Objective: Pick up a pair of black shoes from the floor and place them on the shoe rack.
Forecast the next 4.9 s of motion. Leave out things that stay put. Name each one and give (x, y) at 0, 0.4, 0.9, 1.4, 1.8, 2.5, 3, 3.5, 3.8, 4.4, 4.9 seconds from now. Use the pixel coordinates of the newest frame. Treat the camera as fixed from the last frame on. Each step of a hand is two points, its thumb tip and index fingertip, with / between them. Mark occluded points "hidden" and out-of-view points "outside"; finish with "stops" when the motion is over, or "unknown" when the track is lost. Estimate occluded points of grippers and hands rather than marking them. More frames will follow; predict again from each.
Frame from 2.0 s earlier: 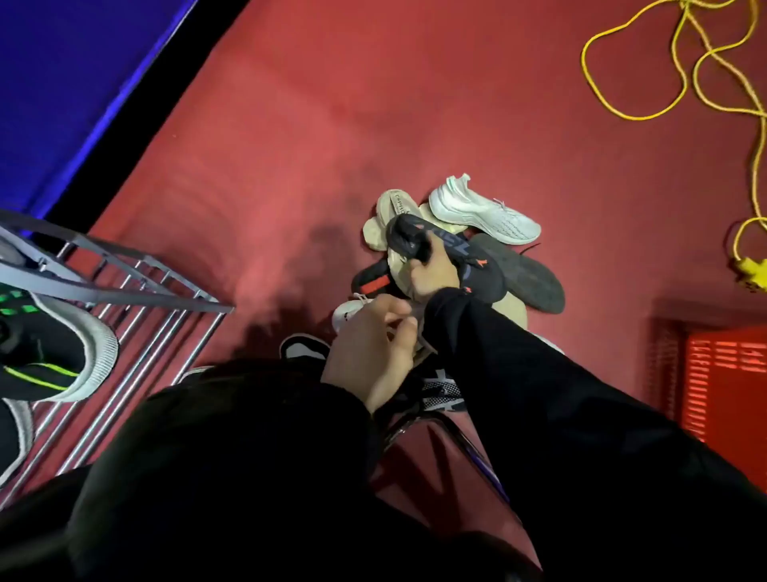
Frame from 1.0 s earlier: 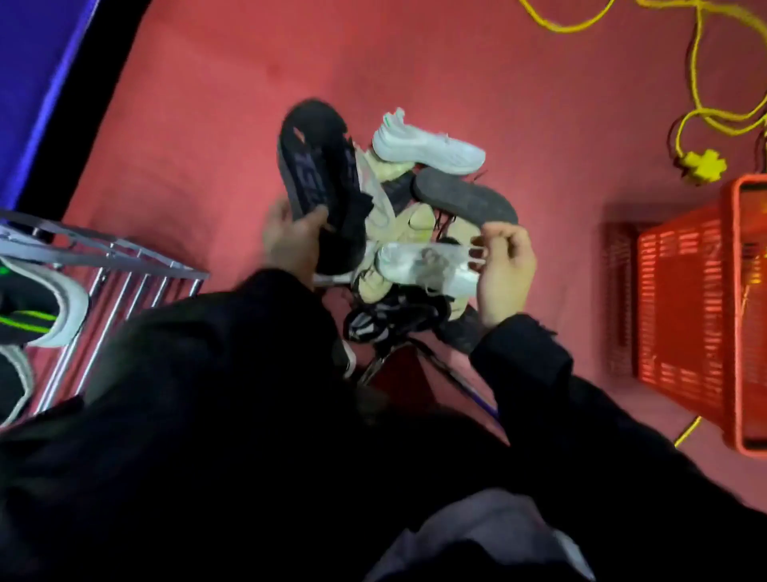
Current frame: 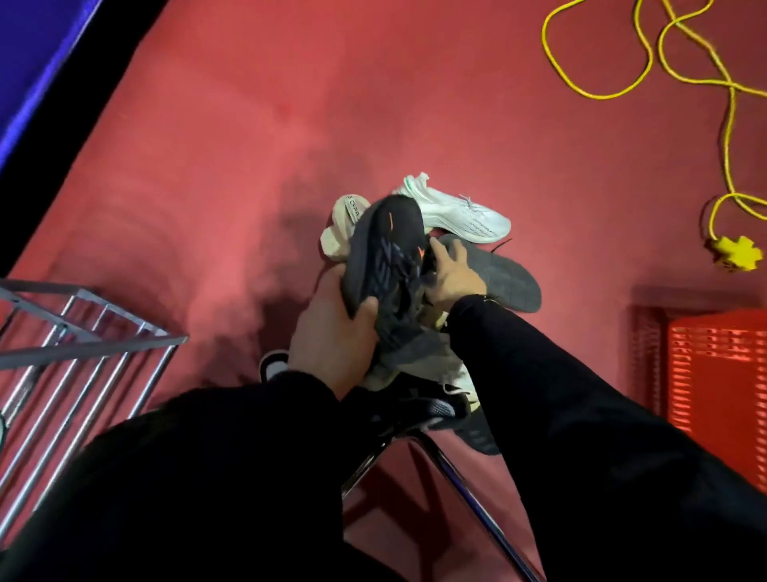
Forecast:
black sneaker with orange marks: (389, 266) (360, 261) (402, 273) (411, 279) (443, 311) outside outside outside outside outside outside
black sneaker with orange marks: (497, 276) (502, 279) (531, 296) (538, 272) (680, 322) hidden hidden outside outside outside outside
left hand: (377, 301)/(362, 270) (350, 296)/(337, 265) (385, 302)/(369, 271) (411, 285)/(391, 280) (448, 321)/(420, 325) outside unknown
right hand: (421, 285)/(429, 246) (443, 278)/(445, 260) (465, 296)/(468, 275) (513, 296)/(557, 246) (605, 466)/(696, 442) outside/(276, 533) unknown

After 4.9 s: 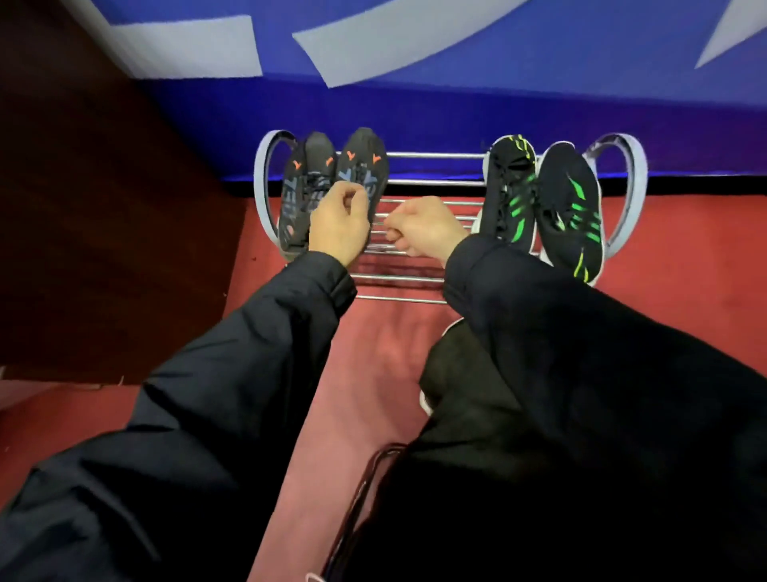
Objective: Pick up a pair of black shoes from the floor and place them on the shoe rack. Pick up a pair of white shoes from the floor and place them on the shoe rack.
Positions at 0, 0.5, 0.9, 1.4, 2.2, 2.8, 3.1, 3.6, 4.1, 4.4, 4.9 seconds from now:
white knit sneaker: (710, 566) (710, 566) (710, 566) (703, 577) outside outside (763, 364) outside outside (655, 150) (304, 111)
white knit sneaker: outside outside outside outside outside outside outside outside outside outside (470, 184)
left hand: (362, 197)/(367, 202) outside/(761, 234) outside outside/(750, 474) outside outside/(753, 373) outside/(745, 364) outside outside (666, 238)/(638, 256) (331, 155)/(327, 152)
right hand: (389, 224)/(388, 233) (732, 223)/(726, 248) outside (670, 484)/(667, 497) outside outside outside outside outside outside (472, 204)/(465, 208)

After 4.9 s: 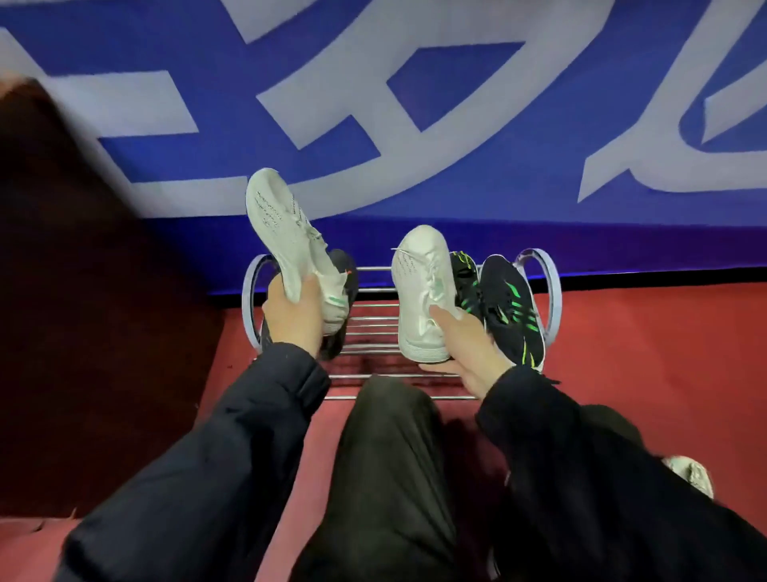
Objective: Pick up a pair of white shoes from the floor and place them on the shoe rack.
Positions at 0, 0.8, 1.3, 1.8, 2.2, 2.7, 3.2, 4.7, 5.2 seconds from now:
white knit sneaker: (294, 246) (345, 287) (410, 294) (426, 300) (416, 296) (414, 298) (412, 297) (410, 306) (410, 306)
white knit sneaker: (424, 292) (385, 289) (368, 281) (374, 294) (371, 291) (367, 304) stops
black sneaker with green stripes: (466, 286) (466, 286) (466, 286) (466, 286) (466, 286) (466, 286) (464, 304) (459, 308) (466, 306)
left hand: (314, 275)/(310, 273) (334, 309)/(336, 301) (381, 306)/(390, 324) (380, 350)/(375, 332) (391, 345)/(384, 311) (414, 351)/(418, 329) (422, 354)/(419, 330) (459, 331)/(438, 344) (469, 356)/(452, 339)
right hand: (428, 307)/(424, 310) (376, 313)/(379, 321) (411, 320)/(409, 313) (437, 322)/(442, 321) (419, 334)/(432, 313) (440, 335)/(443, 328) (467, 348)/(462, 346) (518, 316)/(513, 323) (518, 356)/(526, 353)

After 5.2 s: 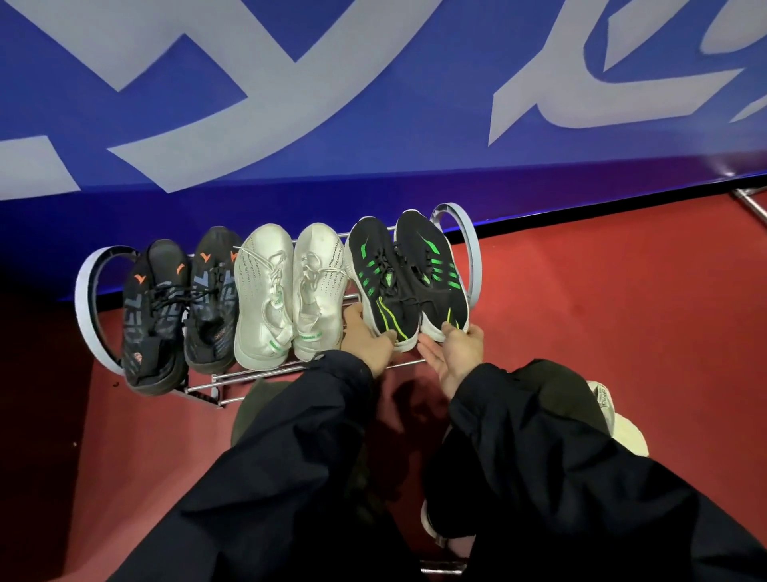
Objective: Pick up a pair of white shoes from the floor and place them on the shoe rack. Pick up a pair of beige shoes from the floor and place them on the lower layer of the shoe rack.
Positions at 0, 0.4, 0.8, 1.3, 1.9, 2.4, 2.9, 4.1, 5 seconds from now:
beige sneaker with lime streak: hidden hidden hidden (574, 501) (574, 501) (570, 502) (638, 484) (641, 439) (697, 399)
beige sneaker with lime streak: hidden hidden hidden hidden (678, 572) (678, 572) (678, 572) (654, 575) outside
left hand: (393, 338)/(373, 320) (387, 329)/(374, 317) (383, 322)/(366, 305) (617, 334)/(607, 333) (675, 480)/(661, 471) (651, 458)/(627, 456) (690, 566)/(665, 553) (682, 489)/(652, 477) (740, 504)/(741, 492)
right hand: (443, 329)/(452, 323) (437, 310)/(448, 307) (434, 327)/(434, 330) (643, 350)/(630, 351) (590, 510)/(580, 521) (574, 499)/(560, 510) (641, 541)/(640, 535) outside outside

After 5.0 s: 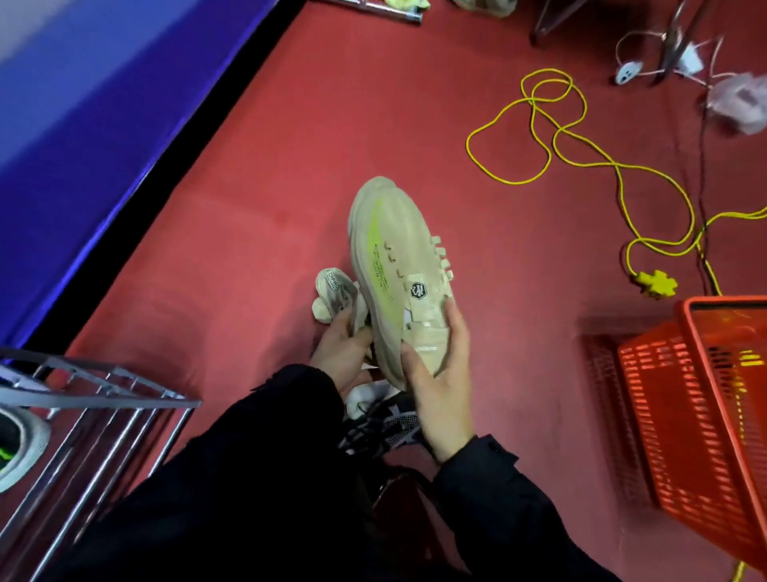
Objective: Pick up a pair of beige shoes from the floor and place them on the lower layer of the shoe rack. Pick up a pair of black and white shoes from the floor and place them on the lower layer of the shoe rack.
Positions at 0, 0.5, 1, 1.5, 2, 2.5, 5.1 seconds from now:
beige sneaker with lime streak: (361, 234) (122, 315) outside outside outside outside outside
beige sneaker with lime streak: (405, 282) (172, 305) outside outside outside outside outside
left hand: (385, 329)/(385, 314) (105, 374)/(102, 371) outside outside outside outside outside
right hand: (405, 347)/(428, 304) (204, 338)/(214, 294) outside outside outside outside outside

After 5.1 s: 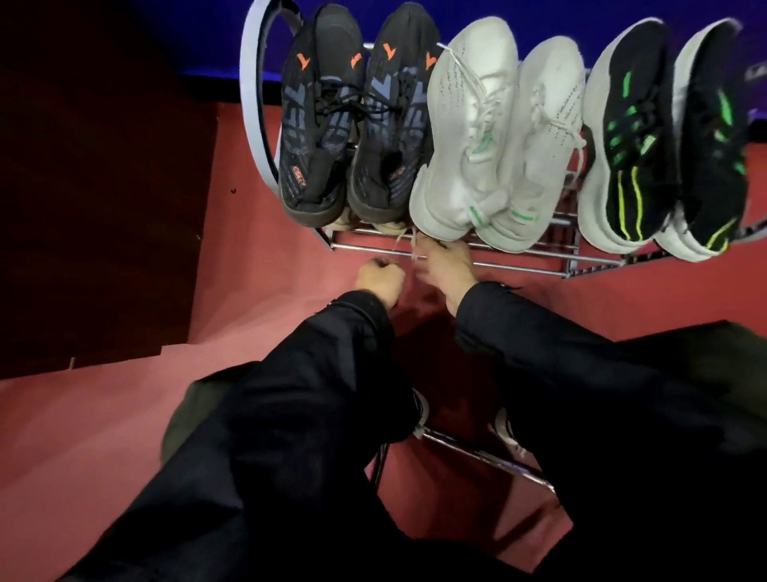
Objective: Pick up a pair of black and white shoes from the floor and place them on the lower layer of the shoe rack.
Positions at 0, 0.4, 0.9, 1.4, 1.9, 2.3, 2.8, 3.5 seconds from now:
black and white patterned sneaker: hidden hidden outside (647, 509) outside outside outside outside
black and white patterned sneaker: hidden hidden (730, 555) (730, 555) (696, 534) (673, 519) (699, 529) outside
left hand: (400, 270)/(401, 271) (613, 318)/(635, 321) outside outside outside outside outside outside
right hand: (415, 241)/(411, 245) (632, 309)/(639, 333) outside (681, 524)/(676, 551) outside (670, 518)/(633, 515) (708, 527)/(671, 521) outside

